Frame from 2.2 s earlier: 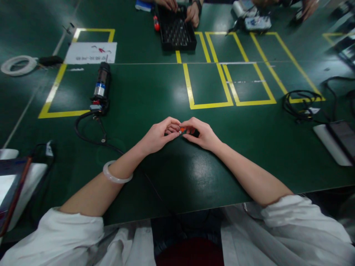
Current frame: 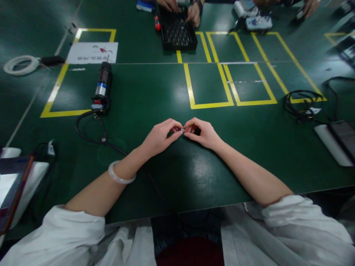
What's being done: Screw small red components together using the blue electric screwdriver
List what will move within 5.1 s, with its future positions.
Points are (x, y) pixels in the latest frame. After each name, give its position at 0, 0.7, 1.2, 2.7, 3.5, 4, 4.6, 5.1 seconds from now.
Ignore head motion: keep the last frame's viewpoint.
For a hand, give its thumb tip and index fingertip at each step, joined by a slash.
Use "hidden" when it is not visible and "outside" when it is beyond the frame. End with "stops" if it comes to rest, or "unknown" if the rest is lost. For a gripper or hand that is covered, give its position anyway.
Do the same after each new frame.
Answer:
black and blue electric screwdriver: (102, 87) (102, 87) hidden (183, 111) (168, 102) (119, 87) (99, 87) (100, 87)
small red and orange component: (183, 130) (182, 131) (182, 129) (182, 129) (165, 121) (121, 105) (105, 104) (150, 107)
left hand: (182, 131)/(182, 130) (116, 108)/(98, 97) unknown

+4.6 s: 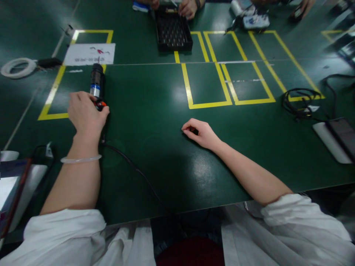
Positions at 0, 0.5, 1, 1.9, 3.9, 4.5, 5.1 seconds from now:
black and blue electric screwdriver: (96, 88) (97, 89) (97, 89) (97, 89) (114, 89) (171, 106) (179, 111)
small red and orange component: (103, 105) (148, 108) (181, 131) stops
left hand: (111, 107)/(97, 99) (146, 109)/(147, 105) (180, 134)/(181, 121) (178, 132)/(182, 121) (136, 111)/(118, 102) (172, 132)/(169, 114) (178, 136)/(176, 120)

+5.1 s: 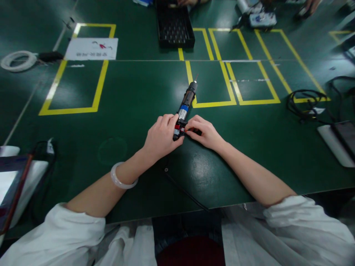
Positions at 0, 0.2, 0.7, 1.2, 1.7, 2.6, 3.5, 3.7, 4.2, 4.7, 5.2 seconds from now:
black and blue electric screwdriver: (184, 110) (185, 110) (186, 110) (159, 95) (113, 85) (109, 84) stops
small red and orange component: (184, 129) (183, 129) (183, 128) (155, 115) (115, 103) (121, 96) (186, 128) stops
left hand: (181, 135)/(180, 118) (181, 135)/(179, 117) (182, 131)/(178, 115) (158, 118)/(152, 100) (122, 104)/(106, 90) (126, 98)/(124, 97) (186, 133)/(186, 121) (186, 133)/(185, 128) (186, 131)/(183, 127) (185, 126)/(182, 129) (181, 126)/(179, 124)

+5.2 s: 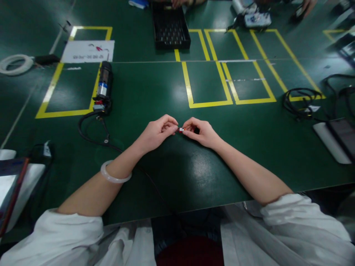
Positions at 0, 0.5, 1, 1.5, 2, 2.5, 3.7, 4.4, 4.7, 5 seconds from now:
black and blue electric screwdriver: (104, 86) (104, 86) (112, 86) (163, 100) (181, 110) (182, 110) (103, 86) stops
small red and orange component: (181, 129) (181, 129) (181, 127) (181, 127) (181, 130) (181, 130) (107, 103) (127, 99) (175, 128) (179, 134)
left hand: (178, 126)/(176, 124) (112, 111)/(99, 102) (125, 112)/(112, 98) (162, 127)/(159, 109) (177, 137)/(177, 119) (179, 136)/(177, 118) (116, 105)/(100, 92) (127, 100)/(128, 98) (175, 125)/(178, 117) (180, 127)/(184, 124)

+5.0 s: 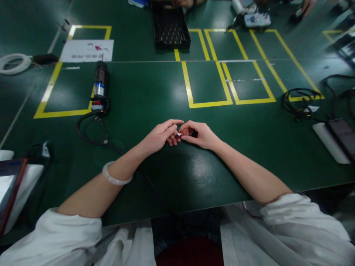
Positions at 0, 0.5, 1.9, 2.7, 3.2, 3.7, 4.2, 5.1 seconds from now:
black and blue electric screwdriver: (100, 86) (100, 86) (100, 86) (127, 91) (142, 93) (175, 108) (181, 111) (168, 102)
small red and orange component: (179, 134) (183, 131) (180, 131) (180, 130) (180, 128) (181, 128) (180, 129) (165, 122)
left hand: (180, 127)/(184, 124) (184, 134)/(181, 132) (159, 118)/(159, 109) unknown
right hand: (181, 138)/(180, 134) (181, 136)/(181, 129) (183, 134)/(181, 131) (183, 132)/(180, 129) stops

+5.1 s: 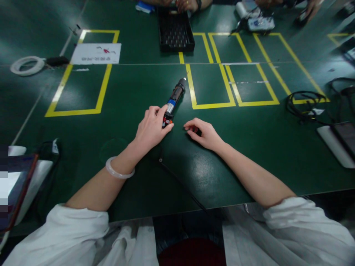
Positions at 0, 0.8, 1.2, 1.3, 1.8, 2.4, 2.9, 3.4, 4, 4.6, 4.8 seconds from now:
black and blue electric screwdriver: (172, 103) (106, 86) (105, 86) (106, 87) (106, 87) (106, 87) (106, 87) (106, 87) (104, 86) (133, 90) (154, 96)
small red and orange component: (169, 122) (107, 102) (110, 102) (106, 99) (178, 127) (184, 130) stops
left hand: (170, 125)/(167, 107) (118, 102)/(104, 93) (115, 106)/(105, 99) (111, 102)/(103, 97) (179, 128)/(181, 120) (184, 136)/(186, 125) (184, 133)/(184, 129) (184, 131)/(183, 130) (115, 111)/(103, 100) (141, 115)/(130, 101) (158, 123)/(151, 106)

